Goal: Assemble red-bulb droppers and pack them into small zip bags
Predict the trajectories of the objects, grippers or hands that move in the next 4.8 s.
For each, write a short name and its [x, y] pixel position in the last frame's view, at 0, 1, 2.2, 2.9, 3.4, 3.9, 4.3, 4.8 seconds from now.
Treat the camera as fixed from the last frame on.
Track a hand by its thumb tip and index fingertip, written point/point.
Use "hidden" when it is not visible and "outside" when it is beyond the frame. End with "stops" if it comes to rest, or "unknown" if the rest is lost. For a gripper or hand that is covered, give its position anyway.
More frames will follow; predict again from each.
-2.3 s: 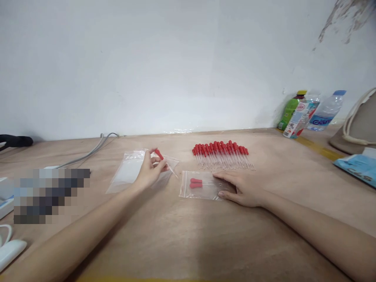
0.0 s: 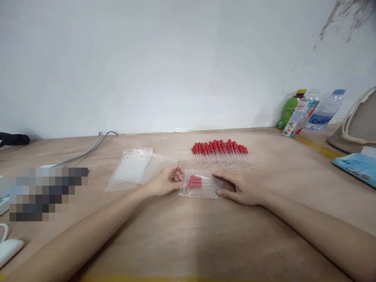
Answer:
red-bulb dropper: hidden [193, 150] [173, 179] [197, 186] stops
red-bulb dropper: hidden hidden hidden hidden hidden [201, 155] [176, 152] [164, 173]
left hand: [187, 184]/[184, 175] [190, 135]/[189, 133] [162, 174]/[162, 172] [188, 187]/[182, 179] [188, 155]/[186, 154] [206, 139]/[203, 147] [179, 150]/[173, 139] [167, 172]/[157, 162]

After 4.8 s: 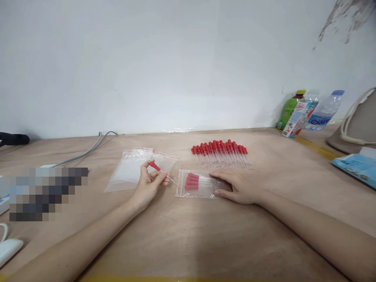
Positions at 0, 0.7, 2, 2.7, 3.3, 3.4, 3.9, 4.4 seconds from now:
small clear zip bag: [198, 184] [199, 184] [199, 184] [196, 191] [172, 166] [167, 158] [172, 156] [170, 155]
small clear zip bag: [162, 162] [162, 162] [162, 162] [162, 162] [162, 162] [162, 162] [162, 162] [147, 167]
red-bulb dropper: [163, 173] [176, 190] [195, 191] [200, 197] hidden hidden hidden hidden
left hand: [167, 173]/[156, 162] [170, 190]/[170, 186] [184, 185]/[179, 189] [190, 186]/[187, 179] [159, 164]/[152, 164] [159, 157]/[154, 157] [167, 163]/[160, 155] [148, 159]/[145, 159]
right hand: [218, 193]/[210, 175] [218, 193]/[210, 175] [218, 195]/[209, 176] [218, 202]/[207, 179] [218, 188]/[209, 174] [218, 188]/[209, 174] [218, 190]/[208, 176] [218, 191]/[208, 176]

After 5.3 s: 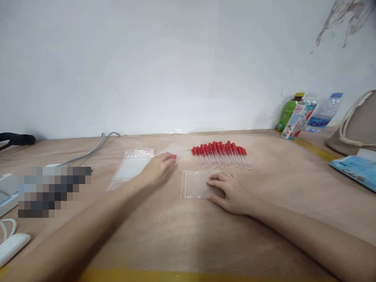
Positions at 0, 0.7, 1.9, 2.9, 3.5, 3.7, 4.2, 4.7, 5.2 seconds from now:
red-bulb dropper: hidden hidden hidden hidden [195, 157] [187, 150] [169, 173] [195, 184] [201, 181]
left hand: [174, 168]/[176, 164] [182, 189]/[187, 186] [190, 208]/[203, 190] [183, 162]/[183, 163] [197, 145]/[193, 148] [183, 137]/[182, 143] [160, 165]/[159, 167] [186, 187]/[183, 182] [185, 175]/[181, 171]
right hand: [210, 198]/[207, 186] [213, 192]/[207, 180] [213, 193]/[207, 180] [216, 196]/[208, 175] stops

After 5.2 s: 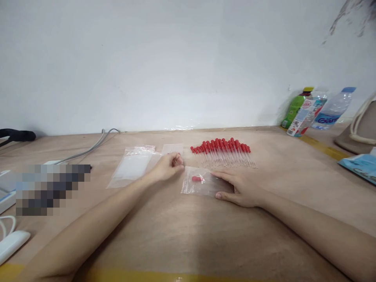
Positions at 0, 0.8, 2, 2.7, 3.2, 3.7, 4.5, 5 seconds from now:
red-bulb dropper: hidden [188, 152] [191, 182] [202, 183] [204, 179] stops
red-bulb dropper: hidden hidden hidden hidden hidden [201, 157] [174, 175] [191, 183]
left hand: [186, 173]/[182, 168] [186, 142]/[184, 144] [183, 185]/[178, 181] [195, 184]/[187, 171] [185, 171]/[185, 164] [202, 147]/[197, 149] [166, 168]/[162, 168] [185, 186]/[178, 180]

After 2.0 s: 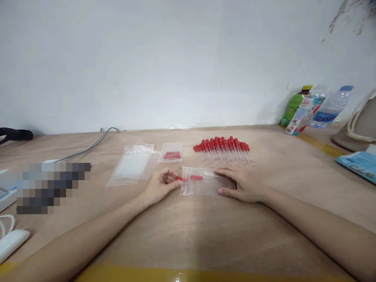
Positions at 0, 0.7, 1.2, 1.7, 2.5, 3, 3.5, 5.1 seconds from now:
red-bulb dropper: [190, 180] [201, 181] [204, 176] stops
red-bulb dropper: hidden hidden hidden [200, 156] [173, 173] [191, 181] [201, 184] [203, 179]
left hand: [183, 183]/[177, 179] [194, 182]/[186, 170] [184, 169]/[185, 162] [201, 145]/[197, 148] [166, 166]/[161, 167] [185, 184]/[178, 178] [193, 185]/[185, 179] [199, 139]/[196, 137]

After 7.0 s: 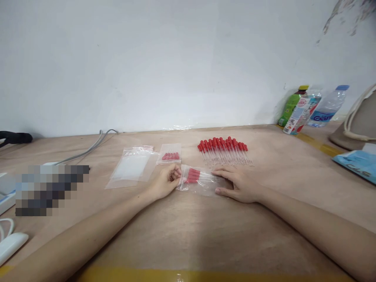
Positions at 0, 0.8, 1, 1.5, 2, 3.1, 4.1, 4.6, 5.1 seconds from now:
red-bulb dropper: hidden hidden hidden [203, 148] [162, 165] [168, 174] [169, 175] [185, 182] [185, 180]
left hand: [186, 179]/[182, 177] [183, 172]/[180, 170] [195, 153]/[191, 153] [203, 133]/[201, 133] [157, 156]/[152, 153] [164, 170]/[161, 166] [164, 174]/[160, 170] [179, 182]/[177, 177] [189, 179]/[186, 181]
right hand: [219, 192]/[211, 174] [218, 191]/[211, 174] [218, 192]/[211, 174] [218, 192]/[211, 174] [218, 191]/[211, 174] [219, 192]/[211, 175] [219, 192]/[211, 186] stops

